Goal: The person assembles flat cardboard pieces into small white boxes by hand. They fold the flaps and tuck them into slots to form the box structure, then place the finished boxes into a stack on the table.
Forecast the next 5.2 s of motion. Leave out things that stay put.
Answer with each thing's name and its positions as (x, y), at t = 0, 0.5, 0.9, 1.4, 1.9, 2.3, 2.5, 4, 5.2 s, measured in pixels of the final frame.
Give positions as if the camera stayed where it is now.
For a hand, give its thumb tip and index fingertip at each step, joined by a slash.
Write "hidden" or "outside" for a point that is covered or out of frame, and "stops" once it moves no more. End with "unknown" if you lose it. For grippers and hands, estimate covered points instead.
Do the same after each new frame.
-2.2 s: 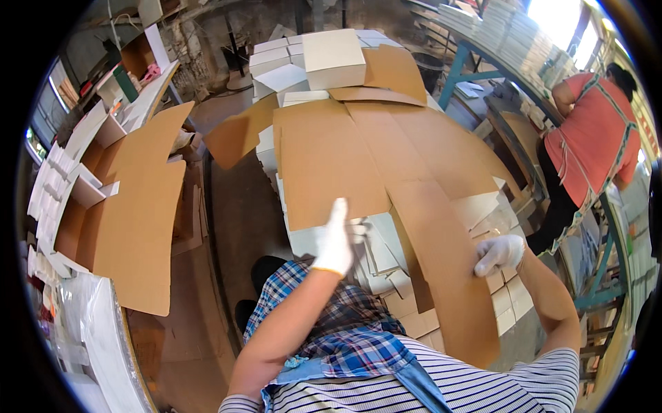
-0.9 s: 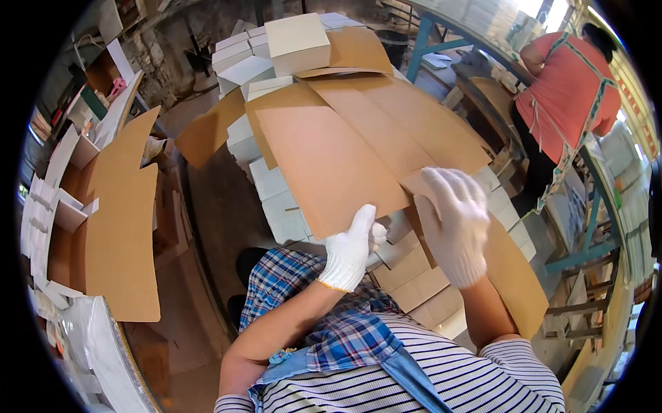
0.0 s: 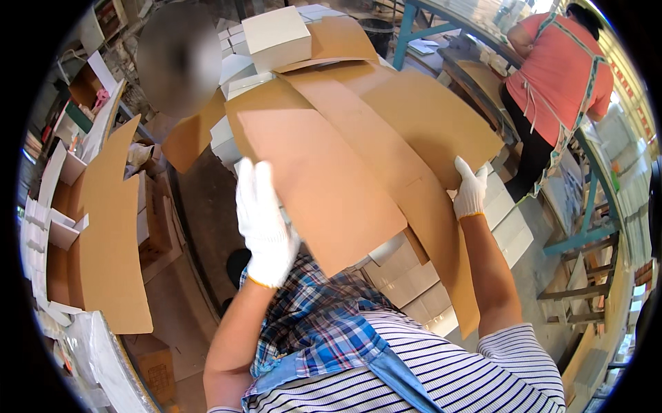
brown and white cardboard box blank: (372, 160) (342, 152) (326, 144) (322, 146) (331, 136) (325, 138) (332, 141) (338, 163) (330, 144)
left hand: (307, 201)/(281, 167) (382, 185)/(351, 166) (411, 145)/(377, 137) (409, 145)/(386, 147) (372, 130)/(331, 120) (345, 106)/(352, 72) (358, 103)/(380, 79) (382, 120)/(403, 117) (388, 87)/(387, 93)
right hand: (459, 158)/(468, 153) (414, 159)/(414, 153) (403, 118)/(402, 110) (436, 128)/(411, 131) (432, 126)/(402, 129) (438, 134)/(415, 128) (435, 136)/(427, 121) (472, 173)/(475, 170) (380, 110)/(405, 55)

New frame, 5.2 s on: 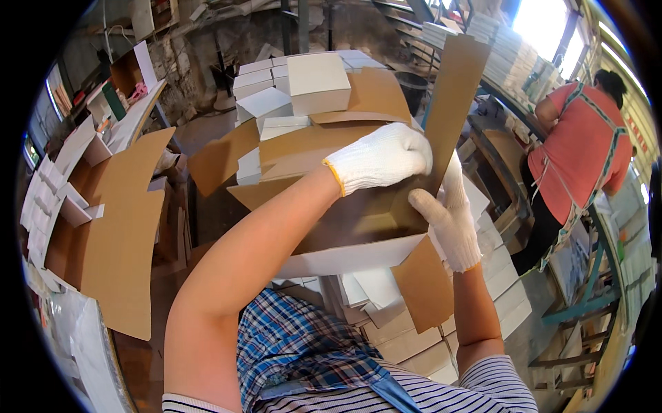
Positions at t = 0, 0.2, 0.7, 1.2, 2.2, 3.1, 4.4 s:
brown and white cardboard box blank: (357, 217) (357, 221) (329, 210) (331, 206) (340, 205) (328, 244) (329, 251)
left hand: (420, 172)/(417, 175) (428, 178)/(411, 167) (412, 226)/(390, 186) (412, 220)/(390, 181) (342, 224)/(328, 158) (334, 196)/(289, 212) (369, 215)/(368, 220)
right hand: (409, 195)/(441, 140) (410, 190)/(433, 140) (446, 170)/(450, 149) (435, 199)/(438, 174) (430, 214)/(398, 190) (430, 204)/(398, 192) (401, 185)/(372, 192)

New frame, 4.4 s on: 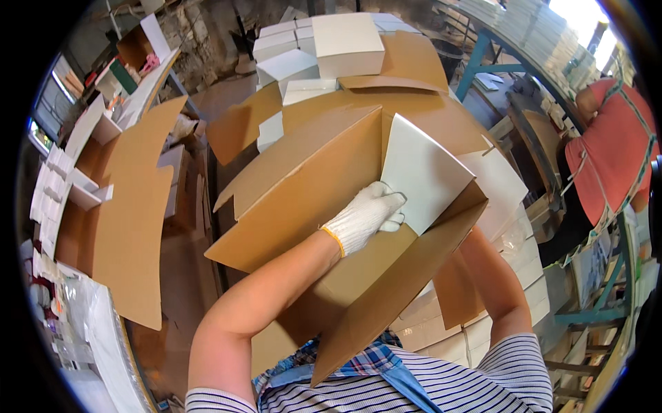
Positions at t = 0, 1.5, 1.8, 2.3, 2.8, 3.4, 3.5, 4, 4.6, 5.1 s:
brown and white cardboard box blank: (357, 232) (347, 223) (340, 214) (355, 228) (344, 233) (333, 223) (332, 224) (342, 218) (330, 241) (348, 206)
left hand: (404, 195)/(402, 201) (404, 209)/(390, 211) (397, 195)/(396, 187) (383, 131)/(386, 118) (393, 135)/(393, 135) (397, 222)/(398, 212) (400, 225)/(398, 213) (390, 243)/(391, 226) (266, 284)/(244, 261) (310, 200)/(300, 197)
right hand: (443, 165)/(408, 168) (492, 195)/(466, 155) (461, 179)/(449, 180) (460, 174)/(441, 165) (450, 159)/(444, 141) (438, 156)/(429, 132) (438, 160)/(428, 135) (456, 141)/(444, 119) (451, 138)/(440, 110) (460, 64)/(452, 54)

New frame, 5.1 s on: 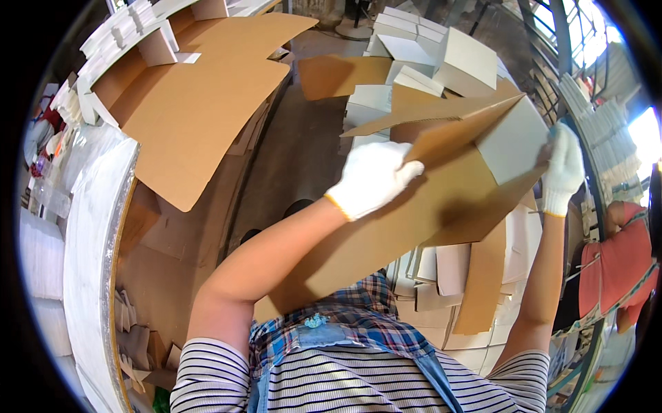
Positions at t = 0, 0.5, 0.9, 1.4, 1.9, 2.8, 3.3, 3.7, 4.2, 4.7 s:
brown and white cardboard box blank: (440, 191) (442, 184) (448, 180) (462, 167) (455, 175) (466, 174) (488, 147) (485, 159) stops
left hand: (417, 169)/(402, 163) (428, 158)/(405, 162) (437, 143)/(409, 150) (460, 175)/(447, 163) (452, 181)/(438, 169) (332, 123)/(354, 126) (458, 144)/(455, 118) (474, 126)/(448, 135) (480, 131)/(446, 140) (483, 179)/(477, 124)
right hand: (562, 140)/(559, 129) (479, 207)/(492, 168) (492, 170)/(503, 162) (476, 154)/(479, 120) (458, 154)/(477, 138) (484, 141)/(489, 144) (475, 177)/(468, 145) (511, 182)/(494, 165) (566, 164)/(565, 154) (520, 167)/(513, 154)

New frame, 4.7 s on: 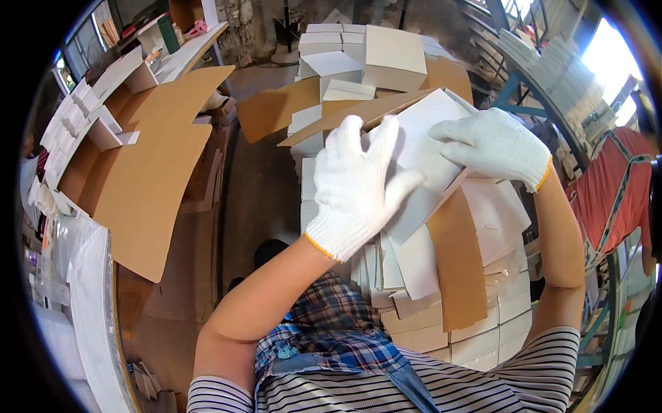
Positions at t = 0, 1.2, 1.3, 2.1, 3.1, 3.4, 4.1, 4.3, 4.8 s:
brown and white cardboard box blank: (414, 155) (420, 177) (418, 173) (399, 155) (276, 120) (283, 111) (284, 102) (246, 104) (135, 116)
left hand: (413, 175)/(386, 121) (432, 260)/(427, 254) (431, 258)/(426, 251) (426, 247)/(413, 204) (255, 94)/(262, 94) (262, 105)/(269, 101) (236, 183)/(165, 155) (185, 195)/(157, 162) (63, 134)/(70, 130)
right hand: (453, 147)/(444, 136) (431, 213)/(433, 212) (428, 214)/(430, 215) (415, 189)/(412, 178) (358, 174)/(380, 108) (285, 197)/(307, 131) (391, 44)/(386, 41) (329, 37)/(336, 33) (161, 80)/(177, 37)

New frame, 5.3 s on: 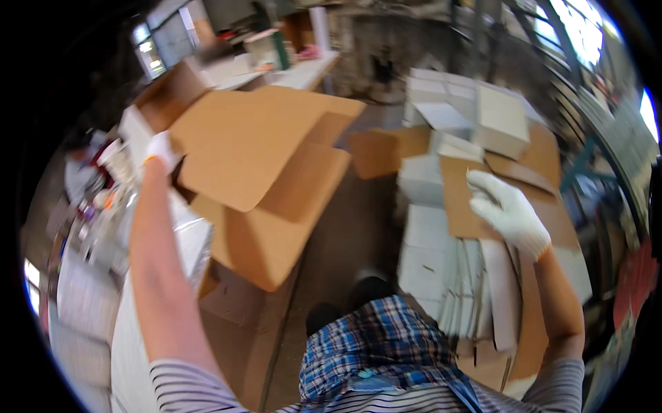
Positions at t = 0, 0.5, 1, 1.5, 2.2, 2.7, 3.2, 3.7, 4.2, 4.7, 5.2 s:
brown and white cardboard box blank: (222, 129) (207, 142) (231, 145) stops
brown and white cardboard box blank: (512, 206) (512, 206) (512, 206) (516, 237) (521, 270) (528, 274) (528, 281) (532, 270) (526, 263) (529, 264) (527, 271)
left hand: (173, 145)/(169, 143) (134, 111)/(117, 101) (442, 210)/(423, 200) (444, 224)/(441, 228) (464, 279)/(459, 276) (485, 314)/(478, 302) (521, 298)/(544, 250) (543, 278)/(544, 254) (547, 249)/(545, 234) (556, 250)/(547, 247) (557, 248)/(546, 247)
right hand: (475, 205)/(472, 178) (526, 245)/(533, 232) (537, 254)/(540, 250) (538, 276)/(535, 268) (568, 286)/(562, 293) (572, 296)/(570, 298) (552, 291)/(564, 278) (534, 300)/(552, 260) (521, 275)/(543, 246) (537, 280)/(547, 252) (527, 343)/(519, 353)

